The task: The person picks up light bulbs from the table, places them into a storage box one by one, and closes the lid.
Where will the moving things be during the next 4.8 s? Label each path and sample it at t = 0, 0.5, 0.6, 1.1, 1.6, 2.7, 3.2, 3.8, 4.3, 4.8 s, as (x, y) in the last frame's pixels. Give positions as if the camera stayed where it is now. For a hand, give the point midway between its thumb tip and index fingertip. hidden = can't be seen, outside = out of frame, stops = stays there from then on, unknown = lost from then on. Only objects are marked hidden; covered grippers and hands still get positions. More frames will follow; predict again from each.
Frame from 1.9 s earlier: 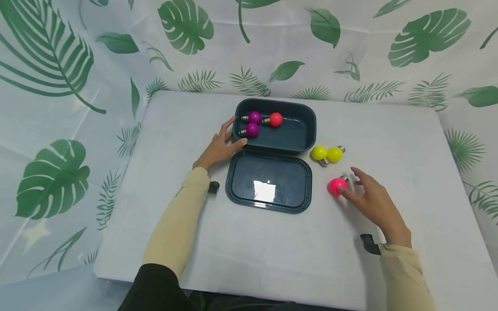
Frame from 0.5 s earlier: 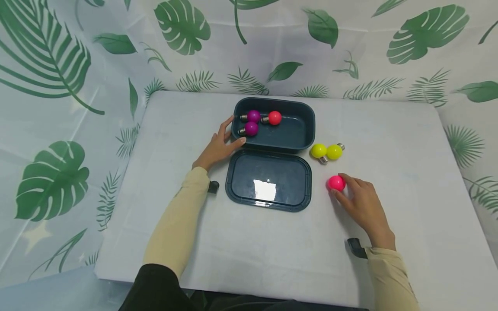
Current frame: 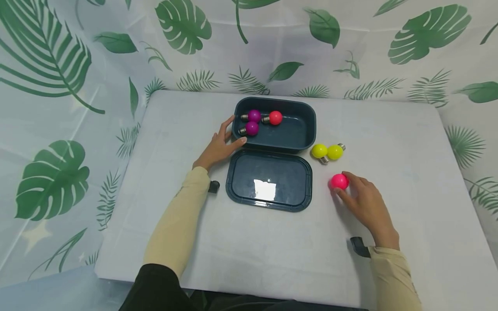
pink light bulb: (339, 182) (339, 172) (339, 171) (339, 157) (333, 140) (293, 92) (274, 90) (268, 113) (268, 125) (266, 131)
right hand: (347, 183) (347, 174) (347, 172) (346, 158) (339, 142) (299, 94) (280, 93) (275, 115) (275, 126) (274, 133)

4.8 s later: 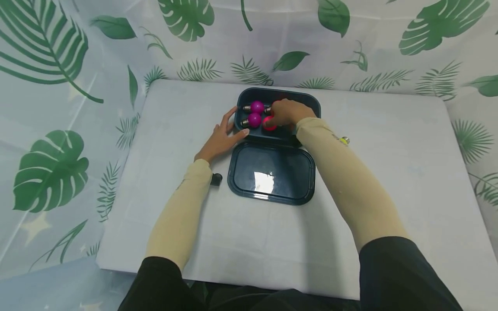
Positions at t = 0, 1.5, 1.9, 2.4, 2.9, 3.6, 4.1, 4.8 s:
pink light bulb: (269, 124) (274, 132) stops
right hand: (278, 126) (286, 117) (306, 111) (332, 116) (346, 131) (345, 144) stops

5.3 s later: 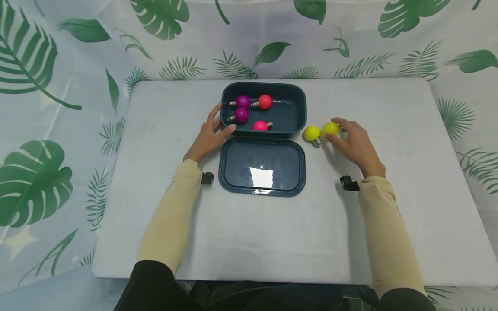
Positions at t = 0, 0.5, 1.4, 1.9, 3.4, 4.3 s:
yellow light bulb: (331, 130) (329, 116) (301, 76) (286, 71) (276, 108) (280, 111)
right hand: (336, 129) (334, 114) (306, 73) (291, 70) (283, 109) (290, 94)

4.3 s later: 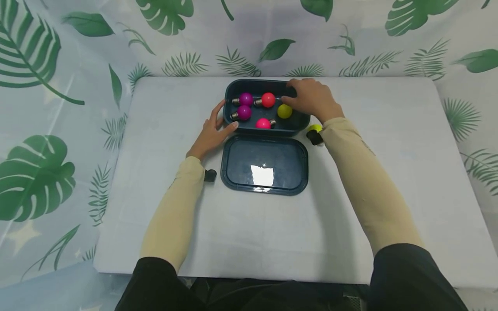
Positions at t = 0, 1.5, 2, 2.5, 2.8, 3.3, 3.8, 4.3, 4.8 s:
yellow light bulb: (315, 129) (315, 129) (317, 132) (321, 128) (325, 119) (318, 95) (300, 84) (290, 99) (285, 116)
right hand: (295, 93) (324, 128) (322, 133) (327, 129) (330, 119) (323, 94) (305, 83) (295, 101) (295, 115)

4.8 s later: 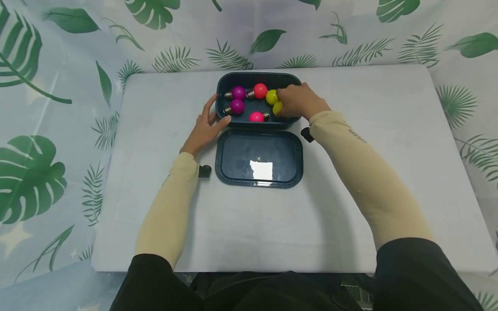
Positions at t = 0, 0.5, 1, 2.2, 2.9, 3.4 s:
dark blue box lid: (259, 158) (259, 158) (259, 158) (259, 159) (260, 153) (258, 134)
left hand: (232, 106) (232, 106) (227, 105) (228, 160) (226, 154) (224, 130)
right hand: (288, 108) (287, 113) (287, 105) (304, 165) (306, 164) (312, 143)

